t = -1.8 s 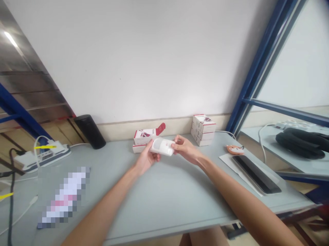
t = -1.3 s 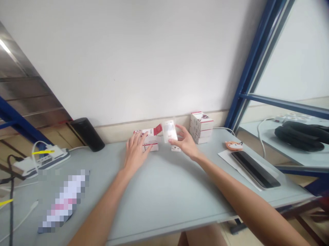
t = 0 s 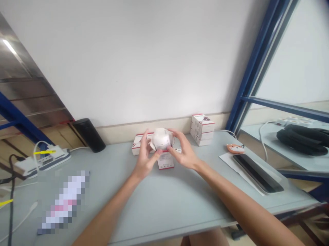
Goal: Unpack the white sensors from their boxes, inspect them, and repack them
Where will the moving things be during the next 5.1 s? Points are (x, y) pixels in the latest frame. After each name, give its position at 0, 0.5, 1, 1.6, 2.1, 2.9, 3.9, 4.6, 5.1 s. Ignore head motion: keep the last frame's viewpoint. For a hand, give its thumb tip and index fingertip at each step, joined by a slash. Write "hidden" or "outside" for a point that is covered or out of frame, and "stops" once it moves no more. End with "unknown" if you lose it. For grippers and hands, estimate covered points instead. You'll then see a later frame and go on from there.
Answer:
red and white sensor box: (165, 159) (165, 158) (164, 160) (166, 156) (167, 158) (167, 158) (163, 156) (163, 155) (156, 145)
small white mounting bracket: (178, 150) (175, 150) (159, 148) (170, 139) (179, 132) (170, 141) hidden hidden hidden
left hand: (159, 148)/(150, 132) (160, 150)/(159, 147) (164, 153)/(157, 145) (160, 151)/(163, 145) (167, 156)/(166, 149) (168, 157)/(167, 149) (163, 153)/(154, 142) (163, 153)/(161, 144) (147, 142)/(143, 139)
right hand: (168, 147)/(168, 134) (176, 151)/(174, 151) (168, 149)/(160, 149) (177, 138)/(175, 137) (178, 136)/(178, 132) (172, 142)/(170, 138) (168, 145)/(167, 139) (168, 146)/(168, 147) (164, 158)/(163, 139)

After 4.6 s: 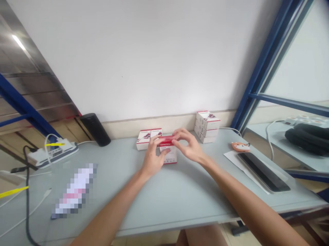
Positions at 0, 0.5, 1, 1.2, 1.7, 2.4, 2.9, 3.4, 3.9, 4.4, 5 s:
red and white sensor box: (168, 150) (160, 140) (139, 131) (140, 131) (144, 131) stops
red and white sensor box: (208, 119) (208, 119) (208, 119) (208, 119) (206, 119) (172, 145) (179, 151) (170, 148) (170, 149) (168, 145) (184, 150)
white sensor with antenna: hidden hidden hidden hidden hidden hidden hidden hidden hidden (201, 126) (183, 140)
clear plastic bag: hidden hidden hidden hidden hidden hidden hidden hidden hidden (199, 127) (185, 138)
left hand: (167, 149)/(165, 140) (152, 137)/(147, 134) (136, 136)/(138, 134) (141, 136)/(138, 133) (143, 138)/(134, 132) (172, 154)/(164, 134) (175, 159)/(182, 156) (174, 156)/(168, 148) (171, 156)/(176, 153) (168, 151)/(164, 134) (177, 150)/(173, 139)
right hand: (173, 141)/(172, 142) (168, 154)/(167, 135) (151, 145)/(140, 138) (150, 144)/(142, 135) (204, 126)/(208, 119) (177, 145)/(174, 136) (183, 136)/(179, 137) (185, 142)/(179, 133) (176, 145)/(174, 145) (214, 119)/(212, 122) (193, 130)/(196, 129)

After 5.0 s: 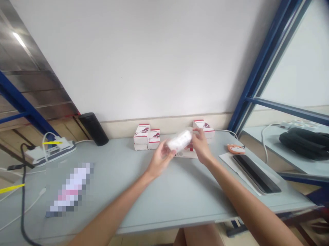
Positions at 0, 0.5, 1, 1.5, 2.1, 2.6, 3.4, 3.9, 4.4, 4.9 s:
white sensor with antenna: (179, 141) (170, 146) (158, 141) (166, 147) (164, 147) (168, 149) (175, 159) (171, 159) (166, 153) (152, 142)
clear plastic bag: (181, 139) (194, 131) hidden hidden hidden hidden hidden hidden hidden hidden
left hand: (174, 150)/(170, 140) (165, 144)/(168, 140) (156, 140)/(157, 135) (161, 142)/(164, 135) (159, 144)/(162, 137) (162, 146)/(170, 142) (171, 153)/(180, 157) (167, 153)/(176, 156) (162, 148)/(172, 149) (148, 141)/(157, 136)
right hand: (190, 132)/(193, 131) (208, 123)/(208, 123) (186, 136)/(187, 132) (179, 137)/(174, 138) (177, 141)/(172, 142) (181, 134)/(174, 137) (215, 120)/(208, 122) (208, 121)/(209, 125) (180, 141)/(178, 144) (187, 133)/(184, 139)

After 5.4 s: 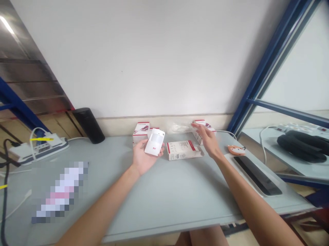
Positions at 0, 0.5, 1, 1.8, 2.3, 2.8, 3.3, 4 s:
white sensor with antenna: (155, 142) (157, 144) (161, 147) (172, 142) (172, 144) (171, 147) (170, 147) (157, 141)
clear plastic bag: (181, 128) (180, 129) (181, 132) (172, 136) (172, 135) (172, 142) (170, 146) (156, 139)
left hand: (150, 140)/(159, 137) (153, 141)/(162, 139) (157, 142)/(167, 140) (165, 143)/(165, 140) (172, 149)/(167, 140) (170, 152)/(169, 150) (171, 154)/(169, 144) (159, 140)/(161, 138)
right hand: (200, 126)/(192, 125) (203, 125)/(192, 124) (202, 127)/(191, 126) (176, 142)/(174, 141) (174, 145)/(176, 135) (173, 154)/(175, 147) (172, 158)/(175, 153) (176, 144)/(176, 148)

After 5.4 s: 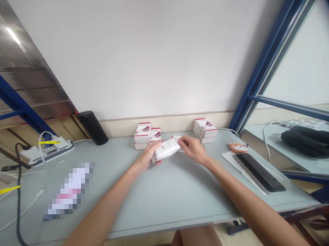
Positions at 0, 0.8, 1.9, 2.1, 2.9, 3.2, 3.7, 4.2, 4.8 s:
red and white sensor box: (179, 140) (179, 140) (182, 145) (177, 150) (167, 145) (168, 155) (170, 153) (174, 154) (169, 147)
white sensor with antenna: (166, 149) (164, 150) (198, 139) (194, 141) (176, 135) hidden hidden hidden hidden
clear plastic bag: (168, 148) (164, 149) (198, 139) (194, 140) hidden hidden hidden hidden hidden
left hand: (163, 142)/(166, 143) (158, 137)/(164, 144) (173, 158)/(174, 151) (174, 160)/(174, 145) (170, 154)/(167, 138) (176, 157)/(165, 135) (173, 154)/(165, 143) (174, 155)/(168, 145) (168, 149)/(163, 142)
right hand: (180, 141)/(181, 146) (171, 153)/(176, 145) (198, 152)/(191, 138) (193, 154)/(187, 138) (177, 148)/(176, 132) (180, 153)/(171, 141) (177, 148)/(177, 142) (179, 145)/(179, 140) (174, 155)/(174, 140)

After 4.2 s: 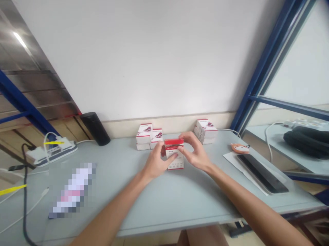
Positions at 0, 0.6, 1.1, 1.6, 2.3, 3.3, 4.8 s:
red and white sensor box: (175, 154) (170, 148) (162, 136) (155, 129) stops
red and white sensor box: (207, 127) (207, 127) (207, 127) (207, 127) (174, 133) (174, 146) (172, 144)
left hand: (175, 155)/(169, 146) (169, 149)/(164, 143) (144, 136)/(136, 132) (142, 137)/(136, 133) (170, 146)/(164, 137) (169, 151)/(164, 136) (170, 152)/(170, 147)
right hand: (179, 146)/(180, 140) (175, 155)/(175, 140) (167, 144)/(164, 135) (163, 138)/(160, 129) (187, 134)/(180, 131) (175, 144)/(176, 138) (177, 143)/(175, 134)

